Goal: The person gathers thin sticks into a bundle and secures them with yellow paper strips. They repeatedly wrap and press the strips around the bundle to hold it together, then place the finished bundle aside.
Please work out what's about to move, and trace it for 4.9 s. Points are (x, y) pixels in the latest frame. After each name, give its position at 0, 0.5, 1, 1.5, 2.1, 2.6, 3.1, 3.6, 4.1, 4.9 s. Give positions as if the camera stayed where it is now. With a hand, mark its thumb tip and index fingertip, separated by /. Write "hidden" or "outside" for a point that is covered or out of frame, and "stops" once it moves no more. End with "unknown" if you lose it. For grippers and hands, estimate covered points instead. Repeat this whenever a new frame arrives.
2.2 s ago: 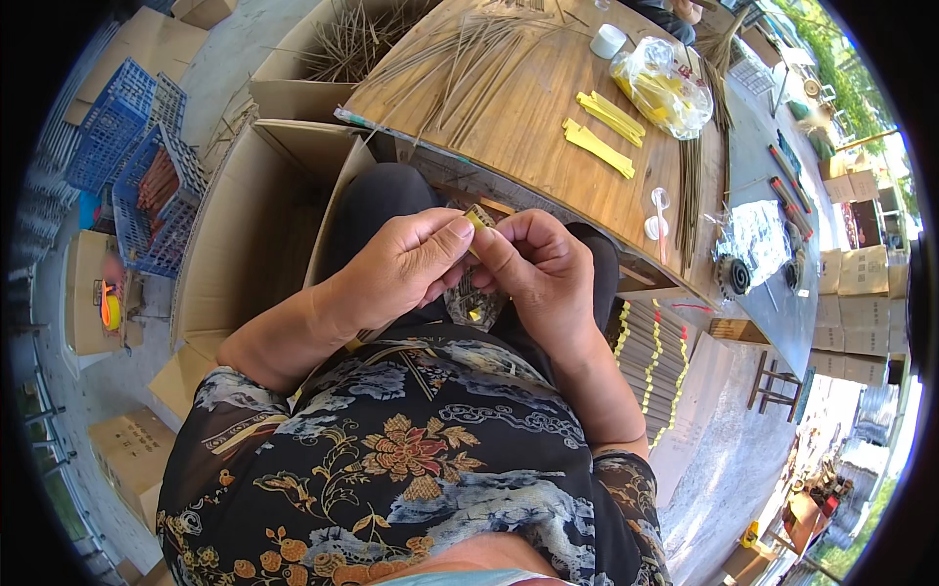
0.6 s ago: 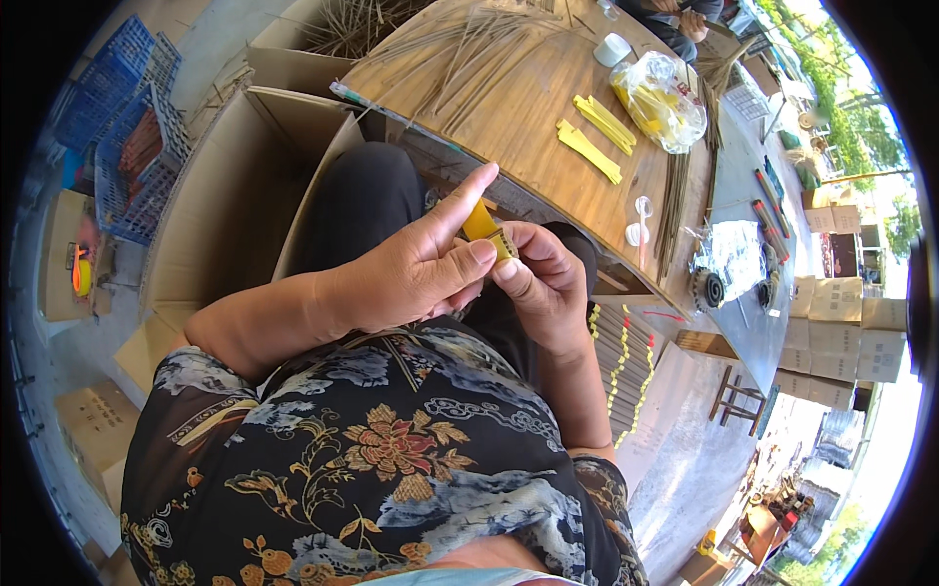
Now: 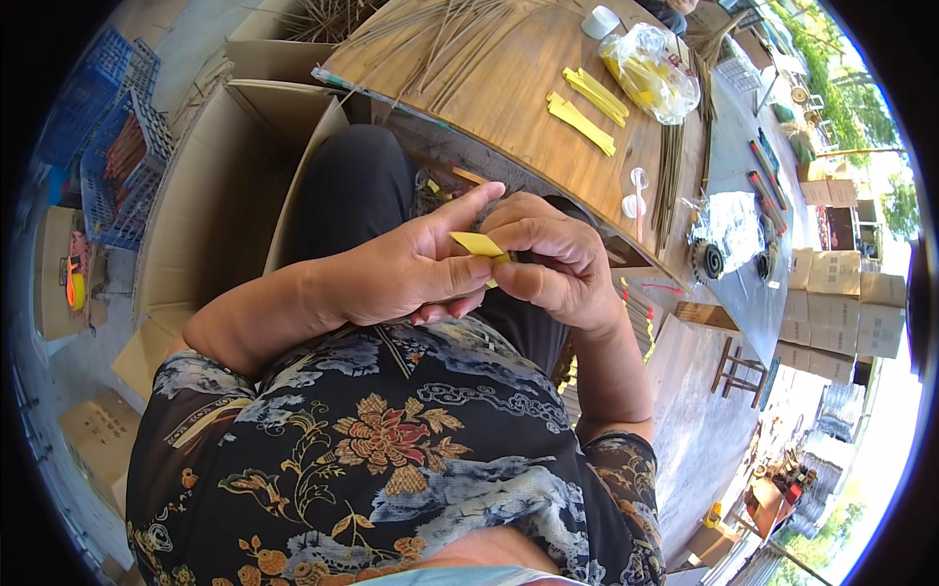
banded bundle of thin brown sticks: (467, 286) (440, 295) (448, 299) (477, 213) (440, 262) (450, 286) (559, 264) (629, 234) (614, 223) (606, 204)
yellow paper strip: (478, 245) (491, 293) (503, 300) (476, 207) (480, 230) (516, 243) (584, 253) (661, 205) (648, 195) (640, 175)
flat glue spatula stick: (638, 208) (638, 208) (638, 208) (638, 208) (638, 208) (638, 208) (638, 208) (629, 191) (649, 218) (647, 221)
left hand: (493, 263)/(498, 199) (487, 247)/(528, 219) (503, 254)/(525, 231) (480, 215)/(475, 203) (471, 203)/(486, 228) (517, 237)/(516, 246) (598, 234)/(574, 256) (678, 188)/(648, 192) (657, 180)/(640, 188) (643, 153)/(638, 170)
right hand: (499, 276)/(493, 256) (505, 296)/(496, 275) (529, 317)/(509, 289) (480, 232)/(498, 228) (487, 248)/(503, 235) (513, 273)/(537, 223) (594, 268)/(603, 217) (631, 216)/(632, 230) (667, 243)/(661, 242) (668, 240)/(663, 245)

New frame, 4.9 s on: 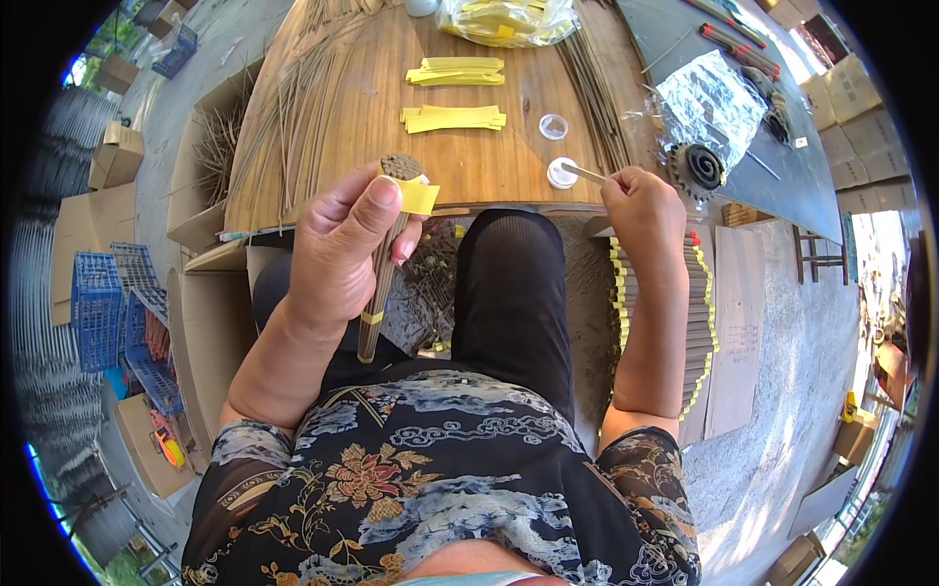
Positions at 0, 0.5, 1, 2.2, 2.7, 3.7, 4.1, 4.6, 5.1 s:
banded bundle of thin brown sticks: (380, 278) (346, 309) (289, 376) (275, 380) (268, 389) (268, 391) (269, 386) (276, 377) (316, 330)
yellow paper strip: (415, 196) (352, 193) (251, 254) (226, 261) (219, 269) (219, 270) (219, 266) (245, 262) (314, 224)
flat glue spatula stick: (584, 173) (594, 153) (349, 246) (306, 268) (292, 302) (291, 290) (309, 295) (309, 314) (559, 158)
left hand: (379, 183)/(424, 184) (305, 182)/(368, 181) (204, 248)/(282, 226) (173, 259)/(260, 235) (176, 267)/(249, 252) (175, 266)/(250, 251) (174, 263)/(248, 243) (196, 261)/(274, 240) (263, 228)/(332, 192)
right hand: (616, 182)/(617, 190) (633, 198)/(622, 188) (435, 256)/(413, 250) (403, 310)/(395, 281) (390, 323)/(377, 299) (402, 311)/(385, 288) (413, 309)/(397, 286) (420, 323)/(403, 299) (576, 188)/(581, 178)

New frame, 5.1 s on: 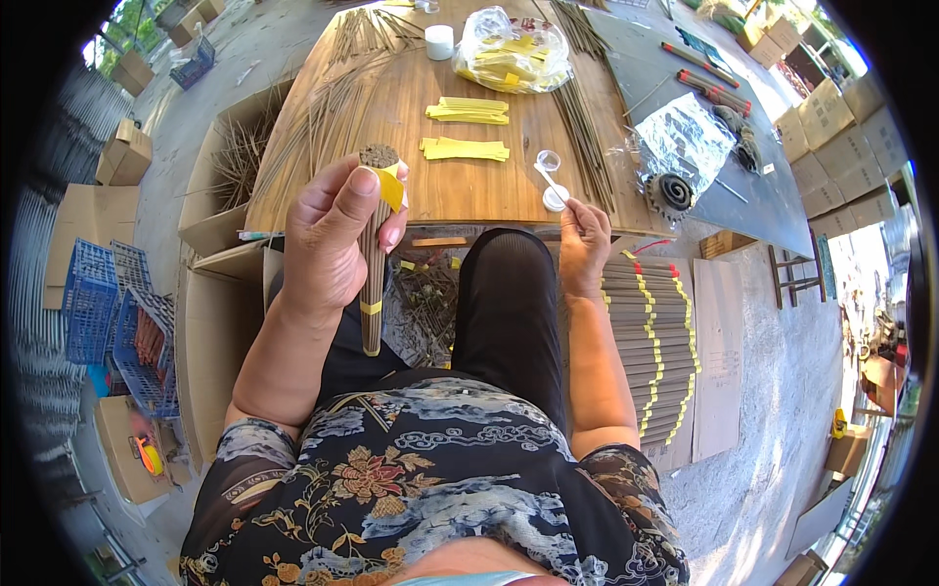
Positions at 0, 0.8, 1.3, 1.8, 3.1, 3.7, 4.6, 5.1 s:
banded bundle of thin brown sticks: (373, 271) (365, 308) (348, 332) (339, 325) (347, 210) (469, 193) (666, 279) (650, 328)
yellow paper strip: (389, 186) (404, 218) (377, 269) (359, 246) (350, 84) (351, 297) (563, 301) hidden
left hand: (356, 176)/(400, 169) (383, 224)/(420, 196) (331, 250)/(414, 248) (318, 221)/(404, 220) (284, 102)/(334, 75) (350, 273)/(374, 281) (546, 288)/(542, 259) (492, 222)/(493, 212)
right hand: (566, 212)/(570, 204) (402, 245)/(404, 182) (382, 283)/(371, 216) (382, 266)/(359, 206) (343, 234)/(341, 228) (549, 134)/(523, 131) (622, 290)/(622, 272) (625, 313)/(624, 319)

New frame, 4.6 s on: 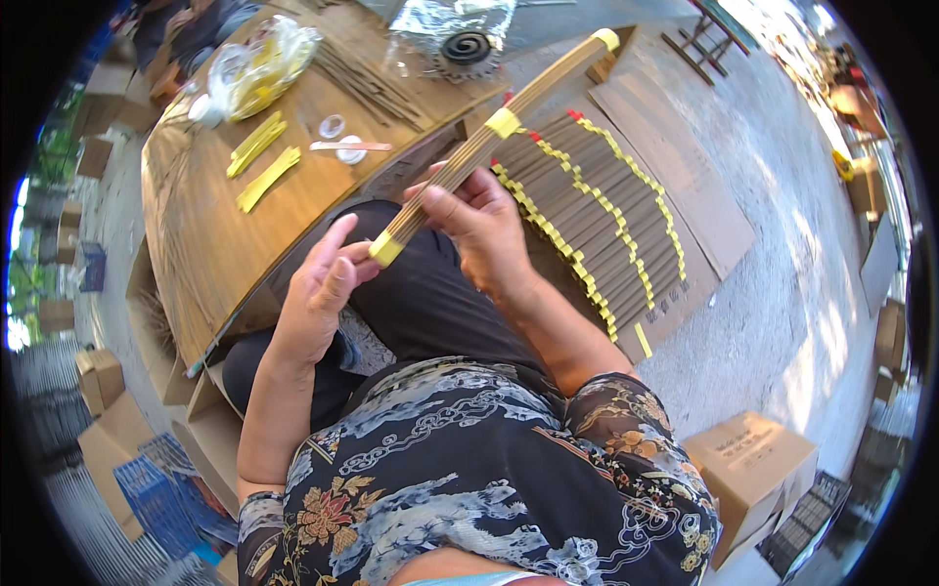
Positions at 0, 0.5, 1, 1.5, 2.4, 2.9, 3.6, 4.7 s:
banded bundle of thin brown sticks: (484, 139) (580, 183) (577, 198) hidden hidden hidden hidden hidden
bunch of loose thin brown sticks: hidden hidden hidden hidden hidden hidden (311, 409) (178, 495)
left hand: (343, 258)/(353, 224) (289, 233)/(300, 217) (258, 261)/(269, 251) (187, 401)/(198, 399) (336, 425)/(335, 430) (335, 424)/(331, 425) (330, 422)/(328, 420) (147, 493)/(150, 489)
right hand: (434, 192)/(434, 170) (545, 185)/(548, 192) (546, 197)/(551, 202) (549, 233)/(553, 246) (531, 233)/(542, 236) (531, 231)/(541, 233) (529, 231)/(538, 233) (267, 228)/(276, 225)

